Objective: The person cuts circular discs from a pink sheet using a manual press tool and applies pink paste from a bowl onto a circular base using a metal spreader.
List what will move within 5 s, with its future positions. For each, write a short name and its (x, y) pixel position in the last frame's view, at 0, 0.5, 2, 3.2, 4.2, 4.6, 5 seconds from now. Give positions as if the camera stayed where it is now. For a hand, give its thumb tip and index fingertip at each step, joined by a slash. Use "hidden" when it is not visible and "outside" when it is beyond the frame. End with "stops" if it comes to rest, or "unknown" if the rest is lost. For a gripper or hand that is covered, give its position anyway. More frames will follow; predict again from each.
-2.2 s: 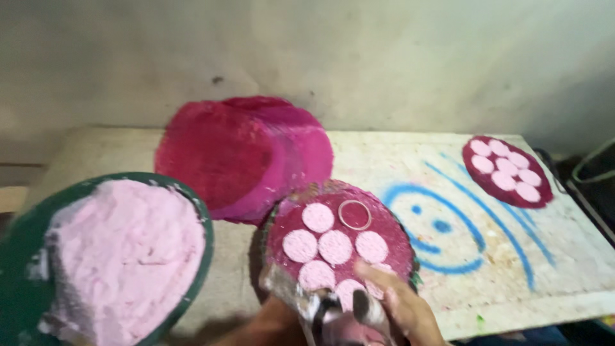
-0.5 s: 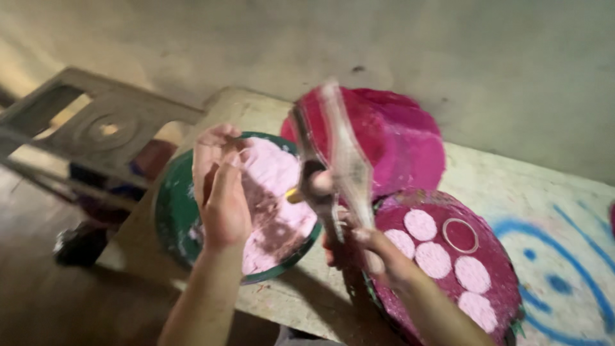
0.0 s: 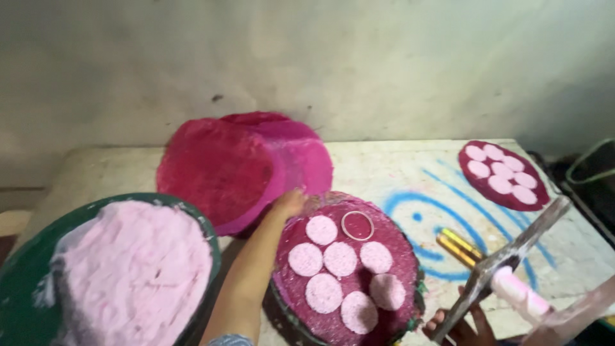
metal hand press with brass barrel: (509, 284) (464, 259) (438, 260) (314, 286) (300, 247) (297, 237) (300, 247)
dark red mesh sheet with pink discs: (344, 264) (344, 275) stops
left hand: (317, 189)/(310, 187) (274, 270)/(280, 264) (279, 242)/(279, 236) (237, 255)/(265, 212) (221, 228)/(238, 214) (220, 207)/(237, 201) (222, 217)/(242, 209)
right hand: (463, 303)/(456, 287) (446, 314)/(430, 271) (416, 321)/(414, 278) (367, 292)/(342, 324) (335, 249)/(347, 272) (330, 248)/(338, 246) (332, 253)/(337, 270)

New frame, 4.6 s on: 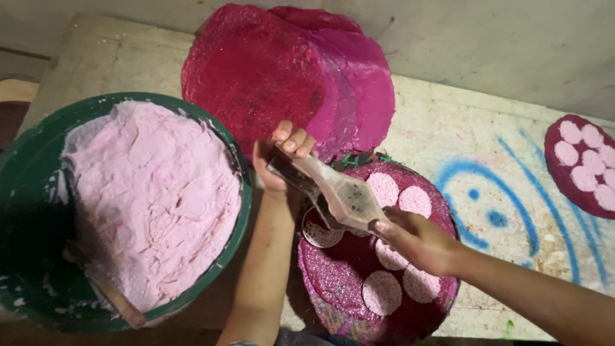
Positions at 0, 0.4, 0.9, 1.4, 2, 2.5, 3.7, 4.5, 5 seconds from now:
metal hand press with brass barrel: (343, 200) (343, 212) (352, 201) (405, 229) (458, 265) (463, 272) (480, 285) (359, 262) (370, 256)
small white ring mold: (323, 227) (323, 227) (323, 227) (324, 228) (322, 227) (325, 228) (351, 265) (347, 269) (347, 269)
left hand: (257, 144)/(279, 141) (257, 156)/(283, 151) (264, 137)/(292, 138) (329, 226)/(337, 209) (328, 253)/(324, 197) (329, 252)/(330, 199) (350, 291)/(345, 238) (269, 198)/(289, 214) (292, 191)/(305, 208)
right hand: (380, 223)/(382, 214) (380, 228)/(375, 241) (383, 222)/(379, 213) (438, 276)/(399, 237) (470, 325)/(449, 262) (475, 329)/(458, 272) (499, 343)/(468, 290) (395, 276)/(392, 290) (402, 272)/(406, 270)

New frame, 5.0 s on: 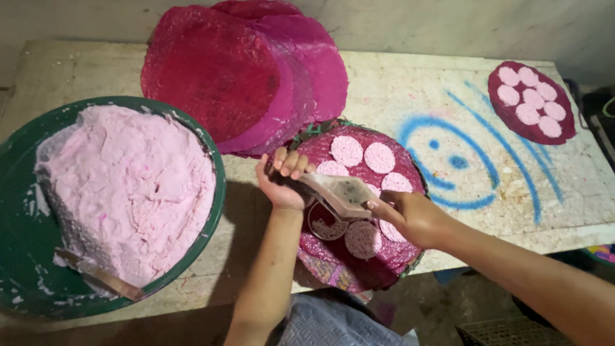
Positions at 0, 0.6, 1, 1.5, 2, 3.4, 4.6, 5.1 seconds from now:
metal hand press with brass barrel: (342, 195) (344, 202) (340, 196) (324, 95) (274, 99) stops
small white ring mold: (328, 220) (328, 220) (328, 220) (328, 220) (328, 220) (328, 220) (328, 220) (547, 167)
dark red mesh sheet with pink discs: (363, 187) (363, 187) (363, 187) (363, 187) (363, 187) (354, 199) (586, 149) (580, 150)
left hand: (263, 156)/(277, 168) (268, 164)/(281, 175) (267, 154)/(279, 165) (275, 285)/(301, 226) (320, 270)/(342, 252) (313, 151)/(308, 148) (566, 115)/(564, 96) (496, 162)/(492, 144)
right hand: (373, 205)/(381, 210) (371, 207)/(379, 222) (370, 203)/(373, 213) (356, 134)/(353, 145) (295, 109)/(304, 97) (431, 199)/(433, 196) outside (535, 179)/(553, 154)

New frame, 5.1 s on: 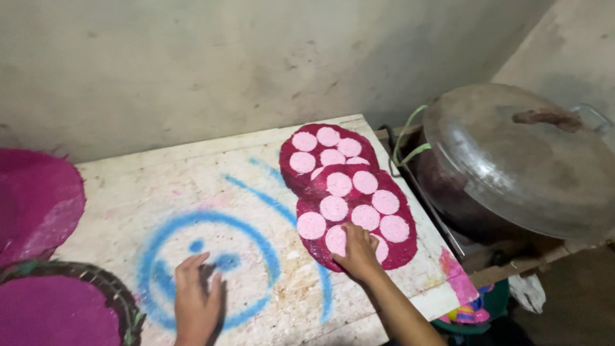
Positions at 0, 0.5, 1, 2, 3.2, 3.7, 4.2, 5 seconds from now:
metal hand press with brass barrel: outside outside outside (128, 251) (245, 270) (140, 302) outside outside
small white ring mold: (341, 240) (210, 270) outside outside outside outside outside outside
round magenta mesh sheet: (56, 315) (56, 315) (56, 315) outside outside outside outside outside
left hand: (219, 274)/(207, 254) (130, 333)/(110, 318) outside outside outside outside outside outside
right hand: (332, 257)/(344, 225) (219, 294)/(229, 237) outside (115, 316)/(133, 267) (238, 334)/(256, 288) outside/(150, 320) outside outside

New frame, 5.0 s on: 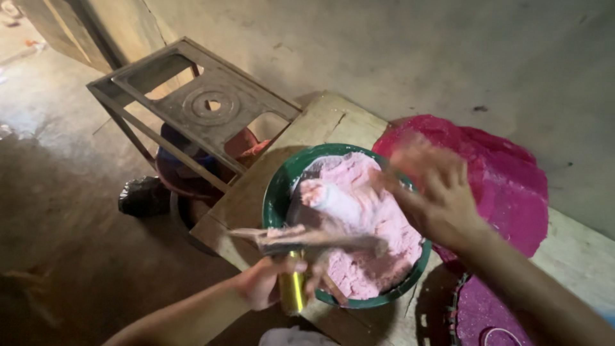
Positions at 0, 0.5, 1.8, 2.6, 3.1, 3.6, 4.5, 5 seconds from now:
metal hand press with brass barrel: (303, 235) (268, 176) (267, 171) (312, 212) (315, 197) (319, 190) (327, 224) (309, 201)
metal spreader with wooden handle: (332, 286) (310, 232) (309, 198) (343, 220) (350, 219) (357, 246) (352, 240) (345, 216)
left hand: (298, 263)/(314, 253) (284, 190)/(280, 178) (287, 183)/(283, 170) (323, 232)/(325, 200) (323, 208)/(314, 173) (319, 198)/(319, 169) (333, 234)/(335, 223) (315, 211)/(304, 179)
right hand: (398, 205)/(388, 186) (323, 236)/(321, 229) (324, 210)/(327, 215) (373, 229)/(363, 222) (366, 251)/(358, 219) (368, 259)/(364, 235) (378, 257)/(373, 245) (359, 244)/(351, 222)

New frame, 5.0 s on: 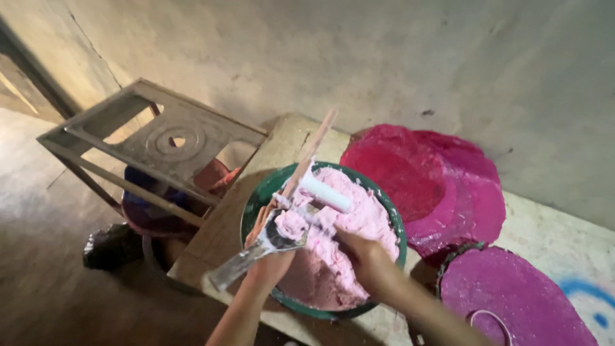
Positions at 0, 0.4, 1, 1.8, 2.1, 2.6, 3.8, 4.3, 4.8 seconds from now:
metal hand press with brass barrel: (288, 219) (290, 207) (268, 213) (366, 244) (447, 324) outside outside (515, 341) (518, 329)
metal spreader with wooden handle: (325, 227) (330, 235) (364, 185) (310, 250) (293, 270) stops
left hand: (296, 229)/(280, 199) (298, 222)/(285, 188) (265, 243)/(273, 222) (342, 290)/(356, 287) (399, 305)/(405, 302) outside (488, 286)/(499, 275) (436, 267)/(449, 272) (448, 253)/(460, 263)
right hand: (342, 252)/(332, 233) (339, 252)/(336, 243) (373, 197)/(363, 183) (438, 223)/(387, 199) (563, 335)/(576, 269) outside outside outside outside

